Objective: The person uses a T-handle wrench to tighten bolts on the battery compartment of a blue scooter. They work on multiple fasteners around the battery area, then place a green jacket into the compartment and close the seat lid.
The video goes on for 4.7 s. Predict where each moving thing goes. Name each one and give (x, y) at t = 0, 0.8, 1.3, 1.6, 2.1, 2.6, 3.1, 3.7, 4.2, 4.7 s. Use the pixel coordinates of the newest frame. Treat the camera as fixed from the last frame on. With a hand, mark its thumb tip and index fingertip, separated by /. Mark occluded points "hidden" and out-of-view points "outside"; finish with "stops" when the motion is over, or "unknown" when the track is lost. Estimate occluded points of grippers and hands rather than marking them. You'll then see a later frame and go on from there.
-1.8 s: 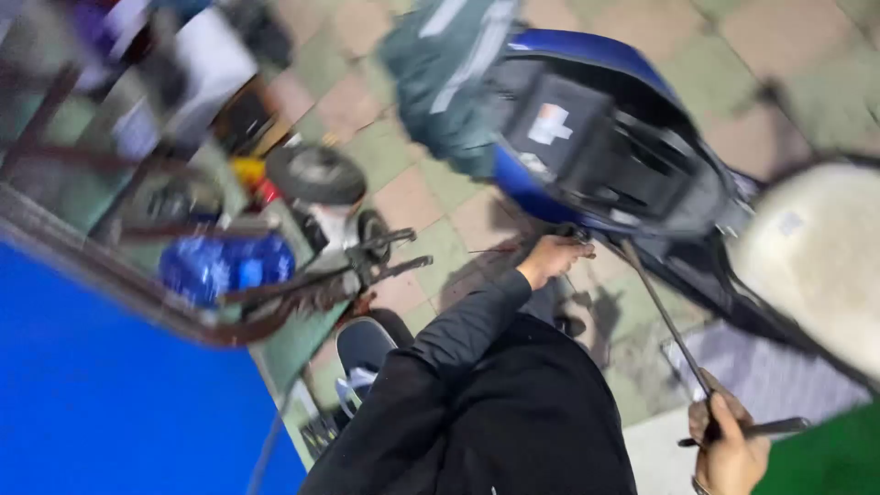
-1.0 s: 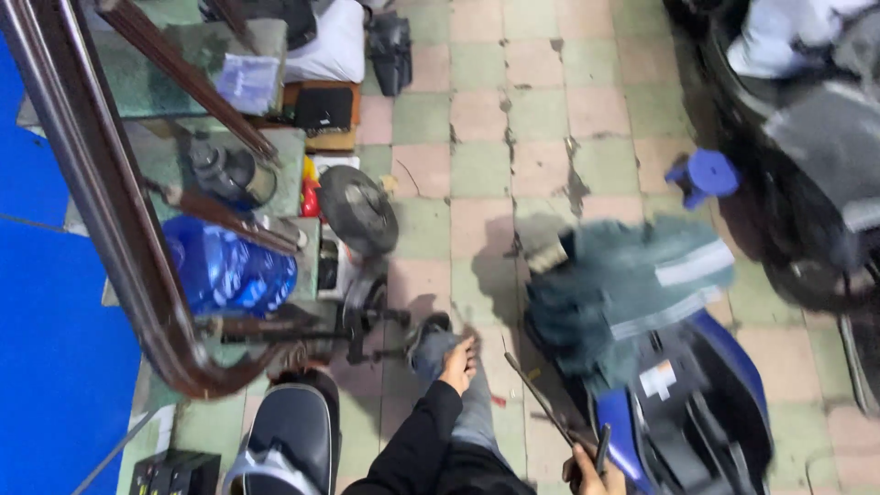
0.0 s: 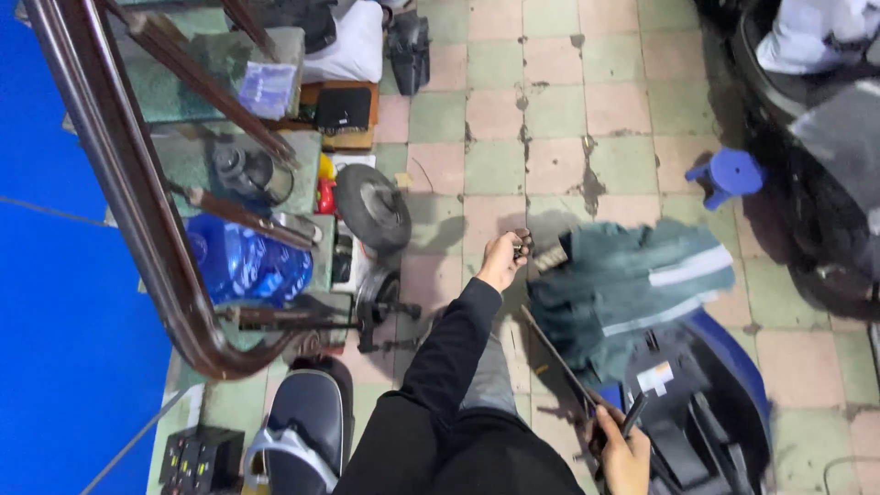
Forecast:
metal T-handle socket wrench: (572, 374) outside outside outside outside outside outside outside outside outside
handful of small metal bolts: (523, 247) (686, 445) hidden hidden hidden hidden hidden hidden hidden outside
left hand: (518, 240)/(526, 236) (704, 433)/(717, 431) (786, 489)/outside outside outside outside outside outside outside outside
right hand: (599, 409)/(591, 399) outside outside outside outside outside outside outside outside outside

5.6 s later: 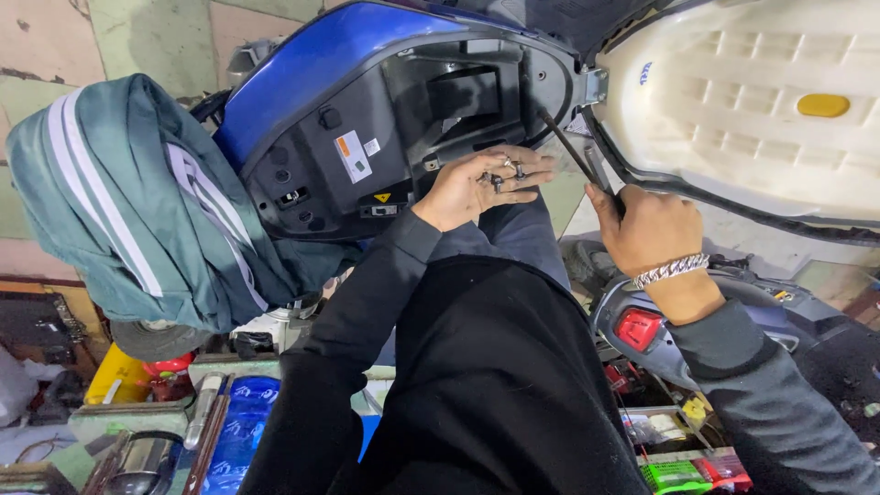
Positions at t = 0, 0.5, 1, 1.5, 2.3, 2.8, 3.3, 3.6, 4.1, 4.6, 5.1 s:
metal T-handle socket wrench: (576, 157) (576, 159) (592, 167) (603, 174) (583, 170) (596, 185) (652, 216) (637, 210) (525, 244) (441, 245) (436, 215)
handful of small metal bolts: (503, 173) (483, 175) hidden hidden hidden hidden hidden hidden hidden hidden hidden
left hand: (506, 157)/(541, 155) (494, 145)/(503, 172) (586, 142)/(588, 155) (586, 148)/(587, 167) (574, 140)/(562, 163) (540, 119)/(545, 112) (538, 108)/(527, 108) (482, 165)/(476, 156) (372, 228)/(367, 208) (316, 208)/(314, 198) (309, 197)/(310, 183)
right hand: (593, 195)/(627, 211) (597, 205)/(606, 185) (621, 217)/(668, 172) (603, 225)/(670, 168) (604, 210)/(604, 185) (606, 233)/(597, 202) (683, 259)/(673, 249) (703, 242)/(680, 234) (611, 255)/(589, 247) (525, 261)/(506, 244) (520, 228)/(501, 212)

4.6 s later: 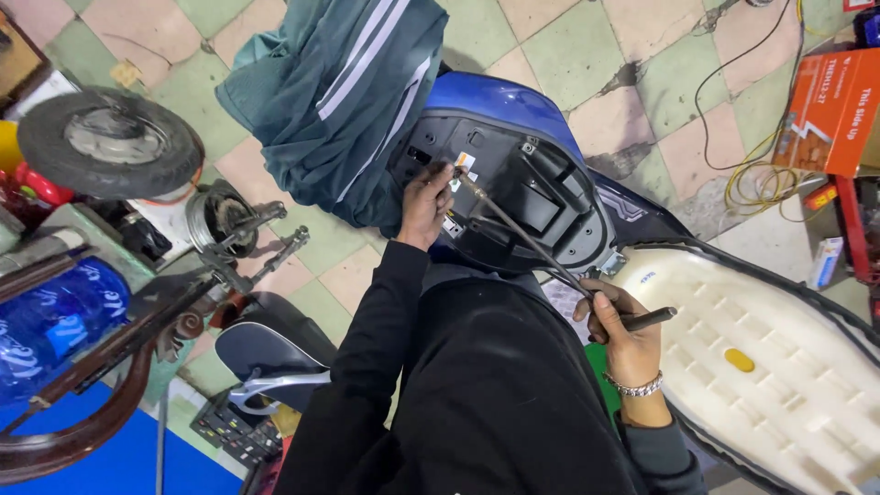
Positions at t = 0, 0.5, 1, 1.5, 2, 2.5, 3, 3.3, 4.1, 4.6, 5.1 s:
metal T-handle socket wrench: (540, 252) (538, 236) (523, 194) (509, 183) (497, 166) (482, 189) (492, 181) (489, 192) (488, 180) (496, 184) (489, 181)
left hand: (450, 170)/(452, 164) (453, 160)/(462, 153) (433, 146)/(446, 142) (437, 149)/(448, 149) (448, 151)/(461, 148) (443, 144)/(450, 167) (448, 141)/(466, 151) (455, 150)/(468, 163) (451, 140)/(463, 151) (449, 143)/(456, 145) (449, 143)/(455, 146)
right hand: (600, 296)/(585, 281) (596, 279)/(581, 265) (553, 211)/(541, 203) (530, 199)/(518, 194) (528, 173)/(515, 165) (591, 225)/(529, 183) (540, 170)/(522, 255) (511, 234)/(557, 232) (508, 209)/(568, 226) (534, 188)/(557, 257) (527, 216)/(537, 202)

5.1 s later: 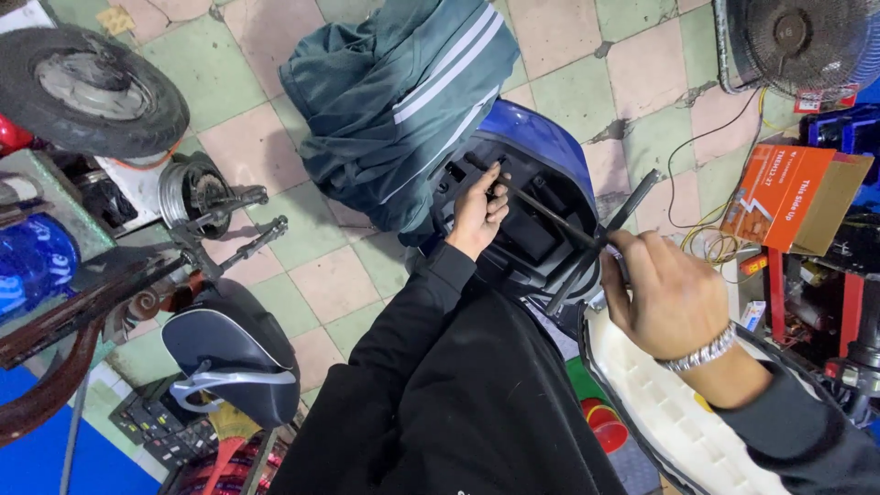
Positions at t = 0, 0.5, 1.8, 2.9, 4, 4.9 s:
left hand: (496, 168)/(502, 171) (497, 170)/(501, 171) (528, 177)/(542, 195) (520, 173)/(534, 193) stops
right hand: (604, 253)/(615, 242) (604, 288)/(612, 237) (599, 246)/(625, 282) (597, 231)/(612, 273) (605, 259)/(593, 213) (595, 243)/(617, 253)

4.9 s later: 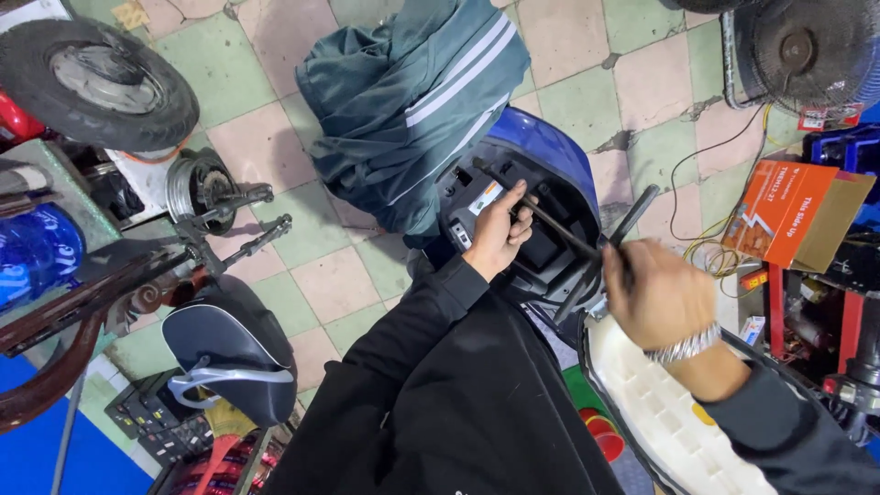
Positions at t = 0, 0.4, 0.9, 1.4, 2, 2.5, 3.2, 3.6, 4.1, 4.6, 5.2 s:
metal T-handle socket wrench: (550, 223) (553, 219) (552, 220) (549, 222) (548, 209) (553, 223) (551, 217) (551, 212) (552, 216) (549, 220) (535, 206)
left hand: (522, 181)/(534, 199) (522, 181)/(528, 196) (520, 183)/(524, 184) (521, 182)/(523, 195) (514, 176)/(520, 178) (518, 177)/(533, 197) (518, 175)/(533, 196) (519, 181)/(521, 188) (517, 176)/(532, 197) (517, 180)/(533, 199) (510, 175)/(520, 199)
right hand: (601, 253)/(622, 264) (617, 227)/(618, 288) (590, 246)/(616, 282) (586, 274)/(618, 259) (580, 272)/(599, 217) (616, 228)/(605, 272) (609, 240)/(619, 282) (578, 264)/(616, 252) (621, 263)/(622, 208) (577, 259)/(604, 255) (572, 202)/(567, 255)

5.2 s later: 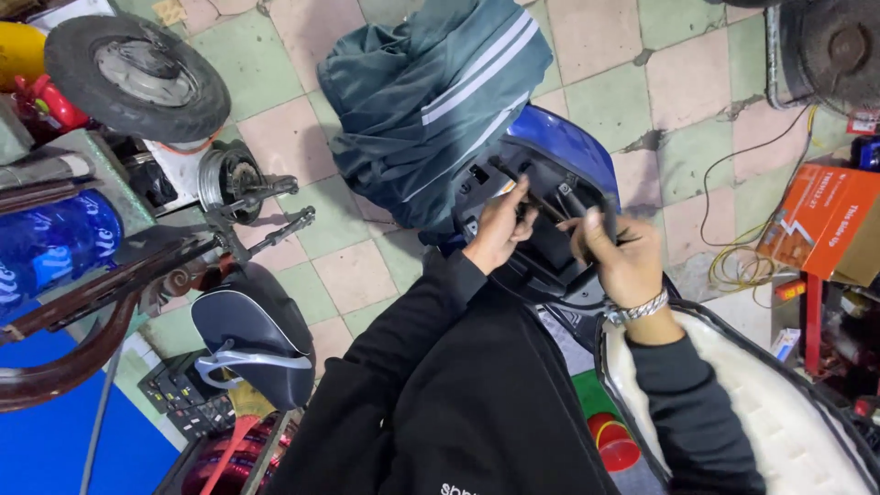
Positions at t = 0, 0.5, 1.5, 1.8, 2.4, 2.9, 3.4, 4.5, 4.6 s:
metal T-handle socket wrench: (547, 209) (549, 238) (646, 271) (584, 286) (580, 302) (561, 284) (557, 271) (511, 254) (509, 253)
left hand: (525, 176)/(535, 201) (493, 225)/(520, 211) (586, 284)/(577, 311) (594, 344)/(587, 326) (468, 219)/(476, 234) (468, 203)/(485, 206) (472, 198)/(493, 200) (465, 193)/(480, 193) (468, 197)/(481, 204)
right hand: (583, 207)/(577, 260) (590, 260)/(568, 257) (634, 324)/(627, 322) (606, 339)/(605, 334) (625, 337)/(614, 318) (620, 329)/(611, 313) (617, 313)/(606, 300) (523, 306)/(517, 279) (527, 301)/(516, 281)

